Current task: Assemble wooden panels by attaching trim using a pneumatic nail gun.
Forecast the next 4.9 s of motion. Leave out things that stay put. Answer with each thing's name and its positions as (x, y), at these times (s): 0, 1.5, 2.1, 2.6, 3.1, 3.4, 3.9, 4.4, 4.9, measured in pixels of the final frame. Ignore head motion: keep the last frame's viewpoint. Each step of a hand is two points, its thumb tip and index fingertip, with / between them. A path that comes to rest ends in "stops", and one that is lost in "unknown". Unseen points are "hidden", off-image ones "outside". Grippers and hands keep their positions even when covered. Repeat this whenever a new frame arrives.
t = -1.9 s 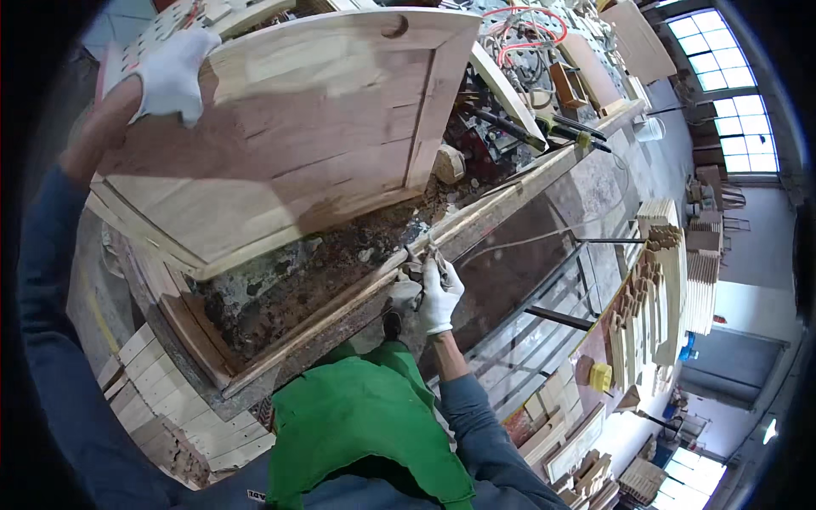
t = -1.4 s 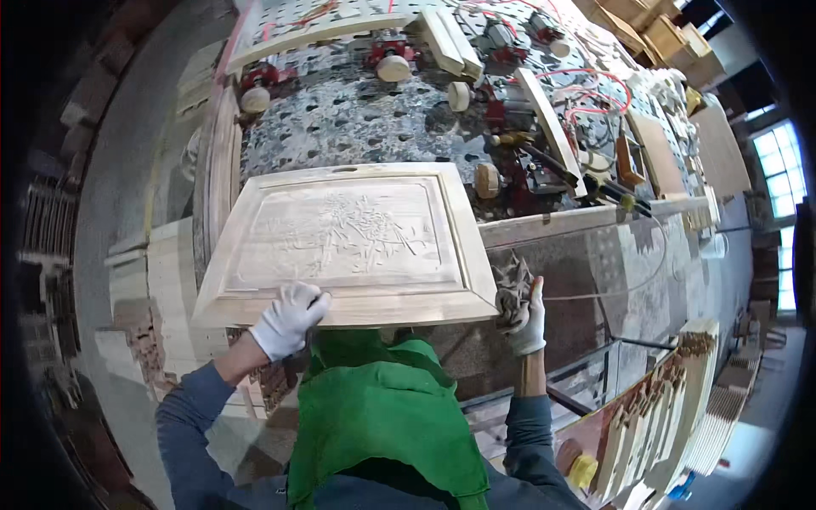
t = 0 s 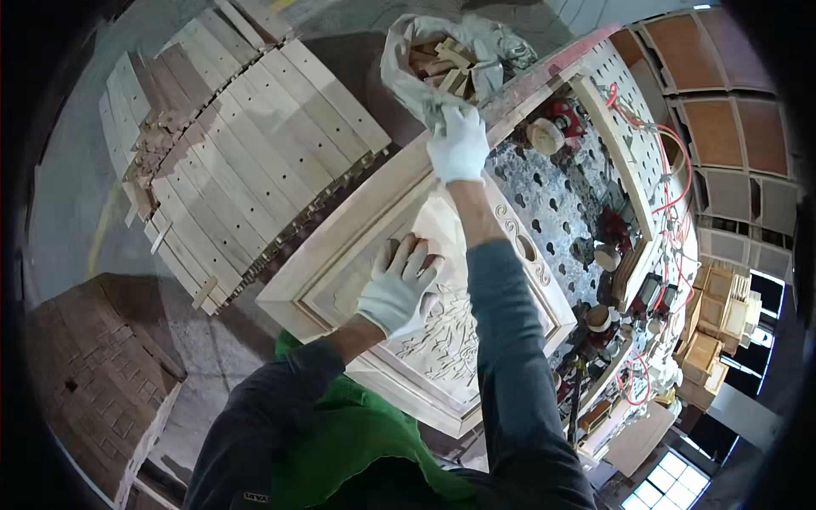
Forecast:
carved wooden cabinet door: (427, 293) (425, 291) (449, 307) (441, 303) stops
gray cloth rag: (442, 115) (449, 122) (577, 345) (554, 316) (521, 399) (461, 412) (444, 423) (443, 429) (446, 421)
left hand: (430, 291)/(436, 255) (437, 302)/(449, 266) (413, 278)/(428, 247) (406, 271)/(423, 241) (402, 258)/(415, 230) (412, 254)/(421, 222) (409, 253)/(416, 220) (409, 256)/(417, 224) (416, 256)/(424, 225)
right hand: (440, 142)/(444, 122) (441, 136)/(448, 120) (582, 346)/(582, 341) (553, 317)/(561, 312) (516, 402)/(523, 396) (447, 422)/(465, 409) (440, 431)/(455, 420) (441, 440)/(451, 427) (446, 429)/(457, 415)

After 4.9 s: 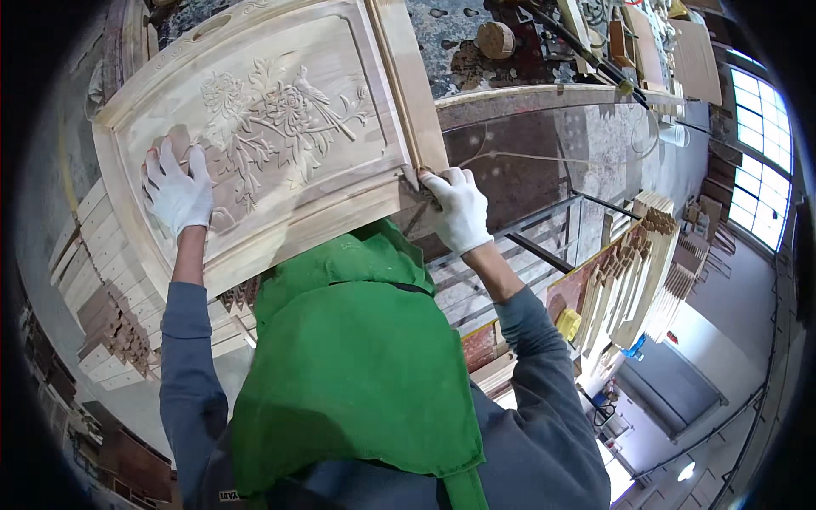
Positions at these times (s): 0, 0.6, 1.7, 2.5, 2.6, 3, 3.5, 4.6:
carved wooden cabinet door: (264, 130) (262, 131) (263, 134) (261, 135) (264, 131) (262, 131) (265, 130) (197, 177)
gray cloth rag: (421, 191) (432, 180) (428, 200) (441, 197) (437, 196) (484, 220) (481, 224) (176, 278)
left hand: (195, 151)/(167, 139) (195, 150)/(167, 140) (198, 155)/(169, 143) (191, 155)/(162, 144) (191, 147)/(162, 136) (194, 152)/(164, 143) (197, 151)/(169, 141) (225, 261)/(214, 274)
right hand: (434, 198)/(423, 174) (433, 195)/(437, 160) (442, 201)/(432, 178) (442, 205)/(441, 191) (427, 189)/(427, 175) (482, 216)/(485, 212) (483, 225)/(483, 211) (192, 280)/(160, 278)

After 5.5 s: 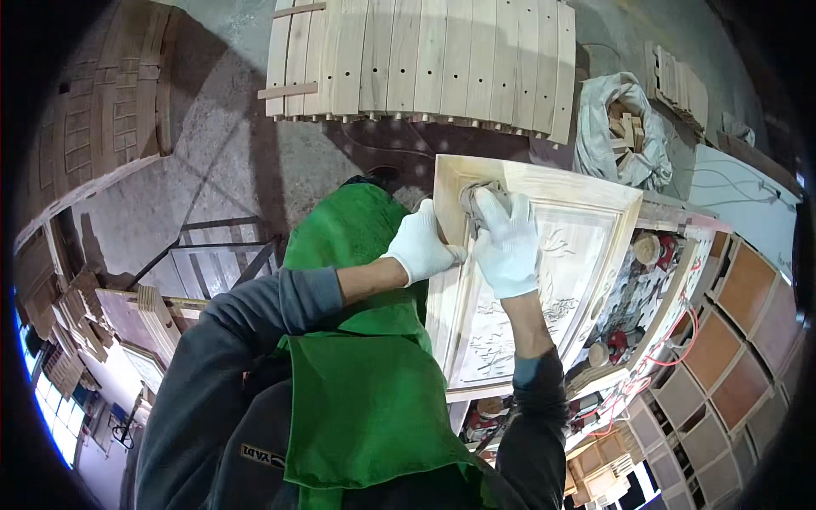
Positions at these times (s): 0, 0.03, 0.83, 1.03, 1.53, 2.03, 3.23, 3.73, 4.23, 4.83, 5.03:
carved wooden cabinet door: (529, 287) (529, 285) (519, 288) (518, 285) (519, 282) (523, 284) (503, 260) (510, 243) (504, 249) (490, 260) (488, 263)
gray cloth rag: (482, 204) (487, 200) (547, 203) (514, 231) (497, 204) (500, 191) (432, 396) (434, 406) (458, 419) (534, 367) (538, 368)
left hand: (462, 239)/(437, 215) (463, 238)/(438, 214) (459, 242)/(439, 218) (459, 244)/(440, 214) (464, 246)/(440, 213) (466, 242)/(442, 212) (435, 188)/(432, 182) (434, 143)/(431, 137) (430, 162)/(425, 156) (414, 192)/(406, 178) (404, 197)/(396, 178)
right hand: (460, 198)/(455, 167) (460, 193)/(453, 162) (549, 235)/(561, 190) (544, 253)/(562, 220) (480, 191)/(492, 169) (473, 169)/(472, 155) (435, 397)/(439, 397) (426, 387)/(434, 384) (471, 417)/(480, 413) (551, 374)/(553, 375) (552, 366)/(552, 369)

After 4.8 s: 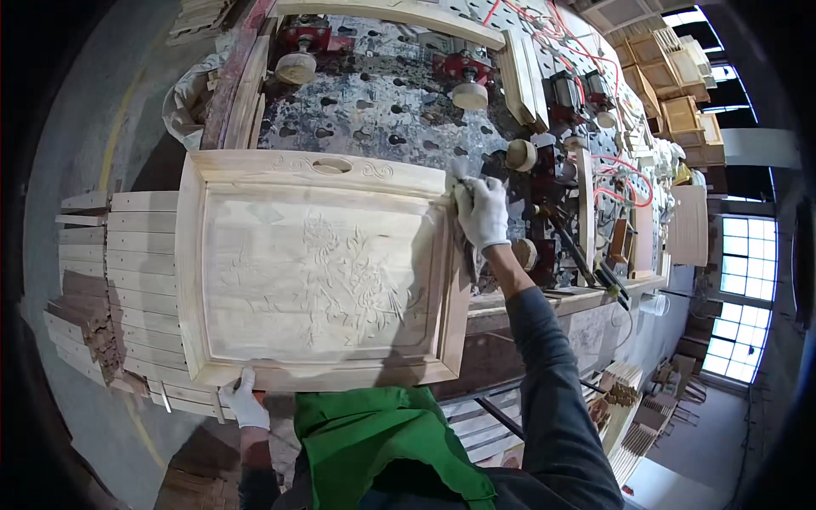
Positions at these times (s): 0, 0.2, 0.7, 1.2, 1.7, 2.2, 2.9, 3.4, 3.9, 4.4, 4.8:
carved wooden cabinet door: (321, 274) (326, 274) (313, 278) (315, 272) (308, 271) (304, 263) (353, 270) (591, 367) (651, 417) (686, 339) (684, 293)
gray cloth rag: (464, 210) (475, 198) (484, 205) (488, 197) (458, 202) (473, 180) (536, 236) hidden hidden hidden hidden
left hand: (244, 369)/(240, 367) (248, 376)/(241, 374) (257, 377)/(245, 369) (263, 375)/(251, 367) (264, 377)/(250, 369) (189, 329)/(191, 326) (167, 284)/(172, 273) (432, 330)/(447, 311) (602, 373)/(599, 383) (658, 326)/(659, 325) (671, 281)/(666, 281)
right hand: (469, 194)/(473, 188) (465, 185)/(473, 183) (477, 180)/(484, 181) (474, 189)/(482, 189) (451, 220)/(449, 191) (451, 174)/(466, 146) (498, 280)/(487, 291) (643, 415)/(632, 411) (693, 445)/(697, 434) (679, 390)/(677, 381) (688, 318)/(683, 315)

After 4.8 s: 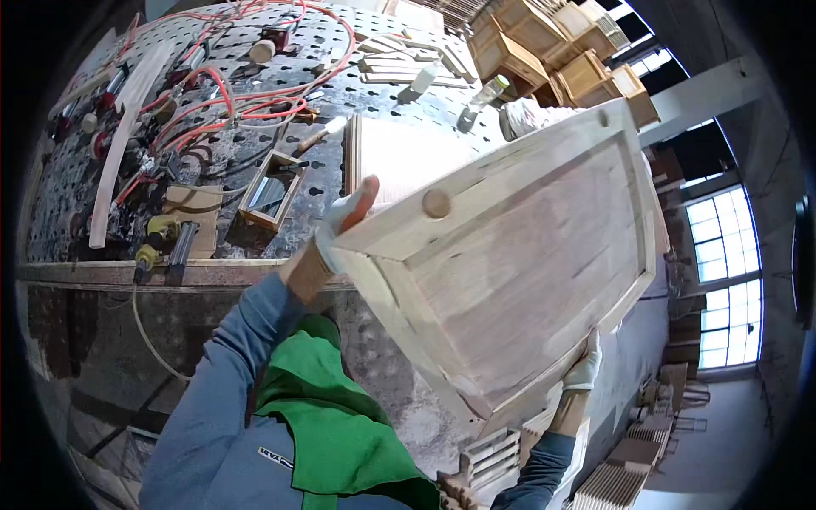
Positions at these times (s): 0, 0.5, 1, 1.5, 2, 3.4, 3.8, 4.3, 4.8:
carved wooden cabinet door: (523, 261) (450, 183) (417, 172) (413, 179) (413, 182) (412, 196) stops
left hand: (370, 221)/(401, 236) (389, 226)/(372, 217) (383, 213)/(361, 207) (366, 199)/(340, 171) (371, 196)/(339, 169) stops
right hand: (597, 329)/(583, 324) (521, 178)/(522, 184) (472, 158)/(474, 161) (465, 180)/(476, 182) (463, 191)/(475, 186) (465, 206)/(476, 206) stops

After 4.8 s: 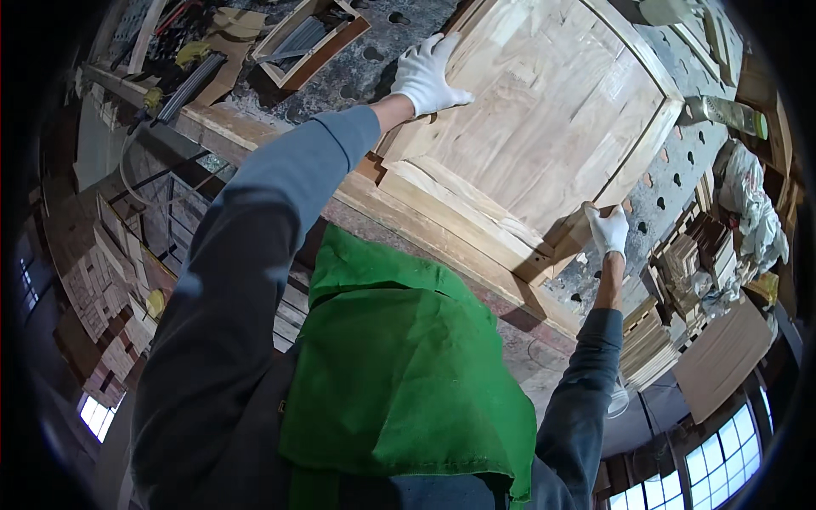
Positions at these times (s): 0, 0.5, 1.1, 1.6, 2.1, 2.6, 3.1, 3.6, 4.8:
carved wooden cabinet door: (529, 127) (537, 120) (536, 121) (538, 116) (538, 113) (538, 120) (530, 117) (541, 125) (684, 333)
left hand: (465, 91)/(452, 33) (468, 94)/(450, 32) (464, 101)/(447, 35) (449, 121)/(424, 56) (447, 121)/(424, 57) (446, 118)/(425, 56) (414, 90)/(417, 71) (404, 106)/(407, 88) (600, 240)/(592, 259)
right hand: (588, 203)/(602, 216) (588, 208)/(600, 223) (589, 207)/(599, 219) (589, 204)/(603, 215) (587, 205)/(600, 216) (587, 205)/(598, 217) (588, 205)/(597, 216) (595, 211)/(605, 216) (728, 441)/(721, 431)

